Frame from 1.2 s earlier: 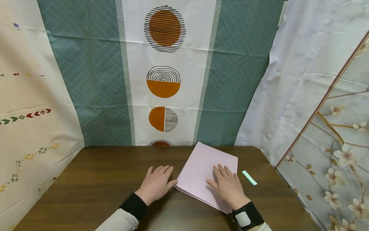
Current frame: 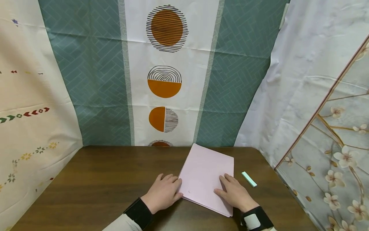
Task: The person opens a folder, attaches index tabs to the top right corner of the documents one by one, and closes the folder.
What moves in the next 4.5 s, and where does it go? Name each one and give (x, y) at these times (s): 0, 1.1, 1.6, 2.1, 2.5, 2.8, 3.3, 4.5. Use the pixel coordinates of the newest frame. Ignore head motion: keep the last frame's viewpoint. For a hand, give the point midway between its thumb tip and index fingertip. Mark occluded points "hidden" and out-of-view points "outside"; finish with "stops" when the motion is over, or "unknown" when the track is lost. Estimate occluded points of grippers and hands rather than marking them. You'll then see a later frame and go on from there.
pink folder with documents: (206, 177) (185, 178) (180, 179) stops
left hand: (180, 190) (167, 194) (164, 189) (163, 190) (163, 190) (168, 190) (176, 206) (178, 198)
right hand: (216, 185) (195, 184) (190, 184) unknown

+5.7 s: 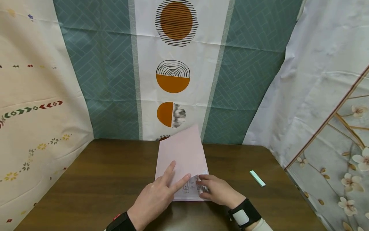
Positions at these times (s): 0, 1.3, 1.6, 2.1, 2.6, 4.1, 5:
pink folder with documents: (181, 167) (161, 166) (158, 167) (157, 168) (157, 170) (157, 172) (156, 173)
left hand: (178, 186) (146, 169) (147, 173) (163, 179) (163, 181) (166, 170) (164, 173)

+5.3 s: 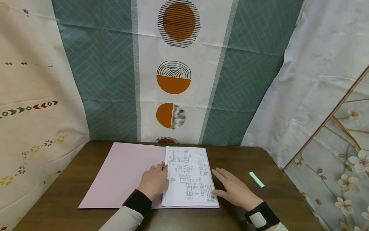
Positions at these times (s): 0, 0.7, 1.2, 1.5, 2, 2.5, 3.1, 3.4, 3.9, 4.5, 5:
mint green index tab pad: (257, 180) (257, 180) (257, 180) (255, 179) (254, 179) (255, 179) (245, 174) (234, 169) (213, 165) (196, 169) (187, 172)
left hand: (165, 176) (165, 177) (165, 177) (165, 177) (165, 177) (164, 176) (164, 176) (164, 177) (166, 175) (179, 171) (182, 174)
right hand: (211, 182) (241, 176) (252, 178) (252, 182) (254, 184) (257, 185) (248, 178) (236, 172) (214, 168) (197, 171) (189, 174)

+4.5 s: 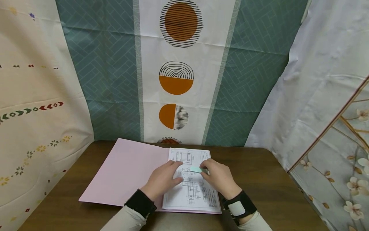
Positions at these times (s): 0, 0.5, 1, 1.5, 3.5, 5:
mint green index tab pad: (198, 170) (189, 174) (187, 175) (187, 175) (186, 172) (187, 176)
right hand: (200, 173) (191, 176) (190, 177) (189, 176) (190, 171) (191, 167)

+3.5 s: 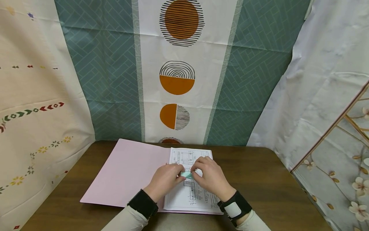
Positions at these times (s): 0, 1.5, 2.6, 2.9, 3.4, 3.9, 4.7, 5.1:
mint green index tab pad: (187, 175) (188, 178) (188, 188) (189, 199) (191, 215) (189, 222) stops
single mint green index tab: hidden (189, 170) (198, 164) stops
left hand: (183, 178) (183, 179) (183, 192) (183, 202) (185, 218) (182, 224) (179, 224) (181, 195)
right hand: (190, 173) (192, 170) (200, 166) stops

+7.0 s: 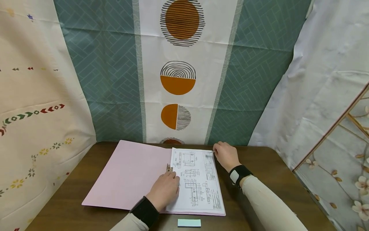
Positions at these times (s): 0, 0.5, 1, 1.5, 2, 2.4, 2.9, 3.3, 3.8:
left hand: (176, 184) (177, 184) (177, 185) (177, 185) (177, 184) (177, 184) (181, 180) (199, 167) (208, 162)

